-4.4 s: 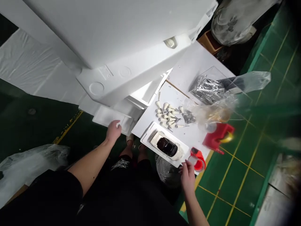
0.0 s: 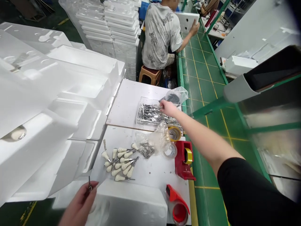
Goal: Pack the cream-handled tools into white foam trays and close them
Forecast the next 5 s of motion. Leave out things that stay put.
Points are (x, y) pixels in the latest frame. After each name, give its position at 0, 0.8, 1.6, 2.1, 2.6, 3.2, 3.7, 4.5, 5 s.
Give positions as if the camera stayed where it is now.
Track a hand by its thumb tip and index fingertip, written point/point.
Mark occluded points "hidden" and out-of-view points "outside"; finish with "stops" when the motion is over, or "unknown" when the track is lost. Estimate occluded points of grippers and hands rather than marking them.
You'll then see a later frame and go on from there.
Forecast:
cream-handled screwdriver: (89, 188) outside outside outside outside outside outside outside outside
thin dark metal tool: (160, 105) outside outside outside outside (104, 224) outside outside outside
left hand: (98, 187)/(97, 185) outside outside/(85, 225) outside/(91, 214) outside outside outside outside outside
right hand: (162, 110)/(161, 107) outside (146, 184)/(143, 175) (150, 176)/(146, 174) (136, 178)/(140, 170) outside outside/(101, 221) outside outside

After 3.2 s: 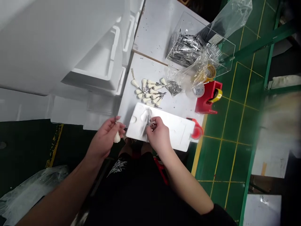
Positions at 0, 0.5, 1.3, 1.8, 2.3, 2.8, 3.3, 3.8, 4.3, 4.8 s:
cream-handled screwdriver: (117, 134) (107, 138) (135, 152) (143, 134) (149, 138) (169, 127) (169, 126) (166, 116) (149, 118) (146, 119)
thin dark metal tool: (149, 121) (146, 123) (142, 128) stops
left hand: (122, 124)/(121, 120) (109, 128)/(111, 124) (146, 137)/(149, 138) (141, 131)/(140, 129) (135, 141)/(136, 140) (149, 118)/(146, 121) (148, 117)/(146, 118) (147, 120)/(146, 121) (136, 122)/(142, 121) (132, 123)/(141, 121)
right hand: (148, 128)/(149, 124) (145, 125)/(144, 122) (142, 148)/(142, 141) (150, 137)/(153, 136) (152, 140)/(155, 133) (176, 123)/(175, 119) (175, 123)/(173, 120) (171, 111)/(169, 109) (153, 114)/(151, 110) (148, 115)/(148, 111)

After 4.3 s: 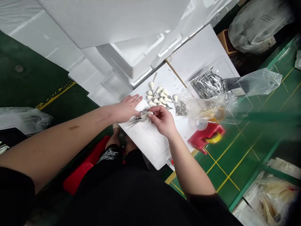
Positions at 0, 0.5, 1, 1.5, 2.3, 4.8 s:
left hand: (132, 114)/(138, 117) (129, 113)/(137, 117) (128, 113)/(138, 117) (133, 114)/(141, 112) (152, 122)/(161, 105) (198, 159)/(214, 157)
right hand: (149, 115)/(151, 112) (146, 114)/(147, 111) (147, 113)/(148, 110) (145, 114)/(146, 113) (147, 113)/(148, 105) (225, 182)/(229, 189)

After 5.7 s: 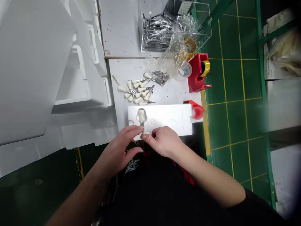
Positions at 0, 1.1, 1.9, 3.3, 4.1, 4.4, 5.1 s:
red handheld tape dispenser: (196, 110) (196, 110) (196, 110) (240, 117) (232, 119) (230, 121) (207, 117)
left hand: (139, 146)/(142, 131) (134, 112)/(133, 104) (128, 109)/(125, 100) (246, 104)/(234, 111) (221, 101)/(207, 106) (219, 101)/(206, 105) (236, 111)/(227, 114)
right hand: (139, 135)/(156, 144) (146, 124)/(147, 126) (145, 135)/(146, 126) (242, 121)/(247, 106) (243, 121)/(245, 111) (240, 123)/(243, 112) (219, 119)/(217, 114)

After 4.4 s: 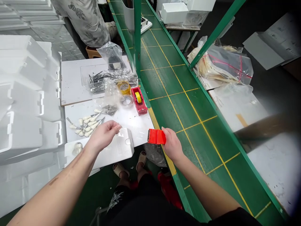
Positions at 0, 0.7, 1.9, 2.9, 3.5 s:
white foam tray lid: (104, 154) (104, 154) (104, 154) hidden (114, 148)
red handheld tape dispenser: (157, 137) (150, 136) (145, 133) stops
clear tape strip: (134, 133) (146, 132) (50, 219) (111, 167) (107, 166)
left hand: (121, 126)/(118, 131) (145, 130)/(142, 133) outside unknown
right hand: (165, 137)/(161, 128) (156, 136)/(156, 131) (80, 200)/(81, 197) (116, 167)/(113, 166) (116, 161)/(112, 162)

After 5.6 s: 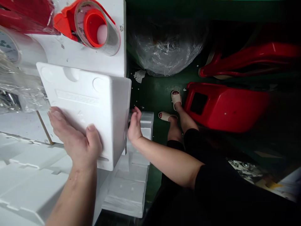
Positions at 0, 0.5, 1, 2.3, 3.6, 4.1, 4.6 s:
white foam tray lid: (89, 110) (93, 123) (125, 139) (79, 144) stops
red handheld tape dispenser: (89, 26) (89, 26) (89, 26) outside hidden outside (74, 21)
right hand: (130, 111)/(128, 105) (132, 126)/(124, 128) unknown

